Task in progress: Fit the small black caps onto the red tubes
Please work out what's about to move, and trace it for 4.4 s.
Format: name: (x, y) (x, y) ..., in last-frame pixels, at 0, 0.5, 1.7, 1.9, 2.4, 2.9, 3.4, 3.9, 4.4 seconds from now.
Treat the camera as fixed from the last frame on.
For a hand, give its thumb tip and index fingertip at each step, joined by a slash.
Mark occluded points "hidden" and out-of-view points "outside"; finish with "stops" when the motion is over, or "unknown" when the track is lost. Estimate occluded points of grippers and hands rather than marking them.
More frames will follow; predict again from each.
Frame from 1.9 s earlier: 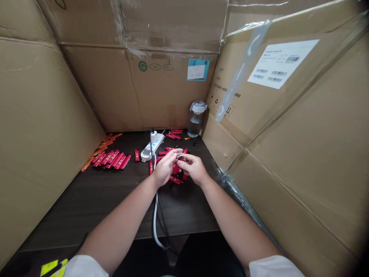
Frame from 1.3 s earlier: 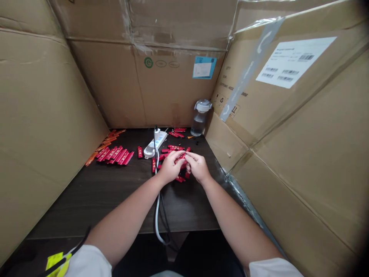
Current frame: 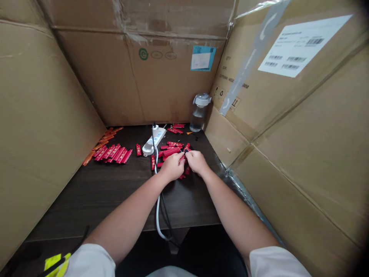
red tube with gold print: (183, 156) (181, 154) (181, 154) (180, 153) (189, 147) (182, 148) stops
left hand: (184, 160)/(186, 154) (187, 156)/(182, 153) (186, 160)/(183, 155) (186, 157)/(184, 150) (188, 141)/(189, 141) (178, 146)/(177, 147) (184, 153)/(183, 151) (184, 155)/(183, 151) (179, 150)/(178, 148)
right hand: (188, 153)/(189, 160) (186, 152)/(185, 153) (183, 161)/(183, 150) (188, 150)/(187, 149) (191, 147)/(189, 147) (199, 142)/(191, 145) (191, 154)/(191, 153) (190, 157)/(188, 154) (188, 154)/(188, 156)

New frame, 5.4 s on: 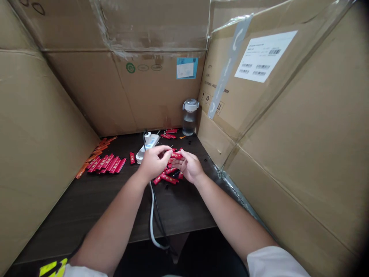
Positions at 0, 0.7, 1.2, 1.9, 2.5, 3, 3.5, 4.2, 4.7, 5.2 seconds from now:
bunch of red tubes: (118, 165) (118, 165) (118, 165) (116, 165) (124, 160) (128, 162) (125, 159) (97, 163) (139, 166) (170, 176)
red tube with gold print: hidden hidden hidden hidden hidden (134, 174) (134, 174) (155, 164) (172, 156) hidden
left hand: (172, 152)/(173, 152) (173, 149)/(175, 150) (177, 156)/(175, 156) (127, 160)/(117, 161) (135, 158)/(127, 156) (133, 168)/(131, 163) (127, 162)/(128, 162) (106, 159)/(102, 157) (145, 164)/(144, 162) (176, 176)/(176, 174)

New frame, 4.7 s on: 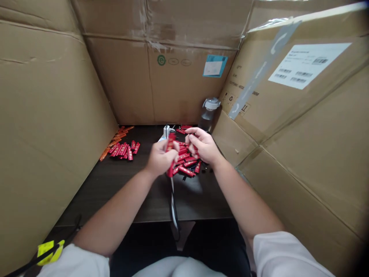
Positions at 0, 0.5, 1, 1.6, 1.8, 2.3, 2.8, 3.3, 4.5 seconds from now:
bunch of red tubes: (170, 154) (191, 167) (190, 172) (180, 155) (181, 154) (184, 154) (188, 155) (190, 162) (189, 162)
red tube with gold print: (193, 149) hidden hidden hidden hidden (198, 159) (195, 159) (196, 165) (192, 175)
left hand: (175, 153)/(175, 151) (195, 168)/(196, 167) (200, 174)/(199, 168) (188, 151)/(184, 150) (191, 150)/(187, 145) (195, 153)/(194, 151) (198, 157)/(196, 158) (197, 163)/(195, 167) (199, 167)/(197, 170)
right hand: (187, 136)/(183, 134) (197, 152)/(197, 156) (195, 158)/(198, 163) (184, 177)/(186, 166) (184, 170)/(187, 165) (202, 148)/(196, 148) (198, 152)/(193, 150) (199, 159)/(200, 163) (200, 163)/(196, 163)

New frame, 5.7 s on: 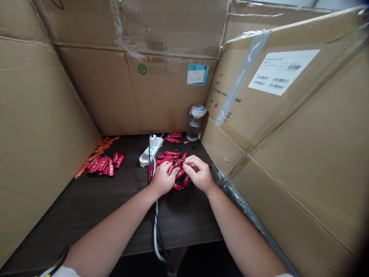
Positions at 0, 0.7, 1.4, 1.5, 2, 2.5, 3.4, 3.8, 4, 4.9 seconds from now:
bunch of red tubes: (171, 169) (172, 172) (174, 173) (175, 175) (178, 174) (179, 167) (170, 169) (167, 168) (167, 166) (175, 172)
left hand: (178, 167)/(177, 172) (176, 170)/(180, 168) (174, 174)/(181, 169) (174, 176)/(182, 169) (174, 177)/(182, 167) (178, 168)/(179, 164) (183, 170)/(179, 160) (180, 168)/(176, 165) (178, 167)/(174, 166) (183, 176)/(180, 180)
right hand: (184, 165)/(182, 166) (181, 169)/(180, 168) (181, 170)/(184, 173) (181, 172)/(185, 174) (186, 170)/(189, 173) (194, 155)/(194, 158) (185, 162)/(183, 165) (188, 160)/(183, 159) (188, 159)/(185, 157) (185, 168)/(186, 174)

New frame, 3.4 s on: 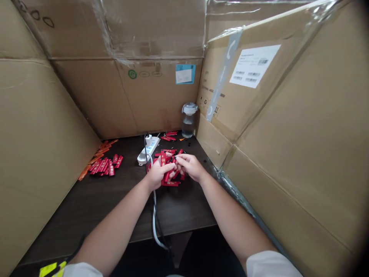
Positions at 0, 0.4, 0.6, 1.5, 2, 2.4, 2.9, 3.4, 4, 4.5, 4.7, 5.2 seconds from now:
bunch of red tubes: (164, 165) (162, 164) (162, 162) (169, 167) (174, 164) (176, 155) (171, 159) (172, 162) (174, 156) (172, 156) (172, 163) (172, 166)
left hand: (175, 164)/(172, 156) (173, 163)/(171, 161) (172, 163)/(169, 162) (177, 170)/(174, 174) (179, 172)/(178, 173) (184, 163)/(180, 163) (178, 160)/(178, 159) (179, 163)/(180, 162) (178, 159)/(178, 160) (178, 158)/(178, 158) (178, 165)/(179, 161) (173, 167)/(176, 165)
right hand: (177, 157)/(176, 161) (179, 155)/(176, 155) (180, 154)/(178, 153) (179, 163)/(180, 168) (181, 161)/(181, 168) (185, 153)/(185, 161) (180, 160)/(178, 157) (178, 162)/(181, 162) (184, 152)/(188, 154) (185, 152)/(187, 154) (183, 152)/(181, 155) (183, 154)/(181, 156)

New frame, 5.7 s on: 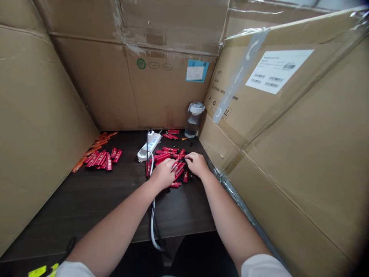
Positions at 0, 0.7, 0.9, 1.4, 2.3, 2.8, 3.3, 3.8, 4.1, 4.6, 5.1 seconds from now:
bunch of red tubes: (176, 163) (176, 166) (180, 159) (180, 161) (181, 165) (180, 164) (180, 159) (179, 161) (180, 163) (181, 159) (184, 155)
left hand: (176, 166)/(178, 164) (180, 169)/(180, 165) (182, 162)/(181, 161) (181, 165)/(180, 158) (185, 169)/(184, 161) (185, 166)/(184, 161) (183, 164)/(180, 163) (182, 163)/(180, 162) (182, 166)/(181, 164) (181, 163)/(181, 162) (181, 160)/(180, 158)
right hand: (186, 159)/(183, 159) (179, 160)/(177, 161) (185, 157)/(182, 156) (185, 157)/(181, 160) (187, 160)/(187, 167) (183, 157)/(183, 164) (186, 154)/(185, 159) (182, 160)/(183, 159) (183, 162)/(187, 162) (186, 154)/(189, 156) (187, 153)/(190, 155)

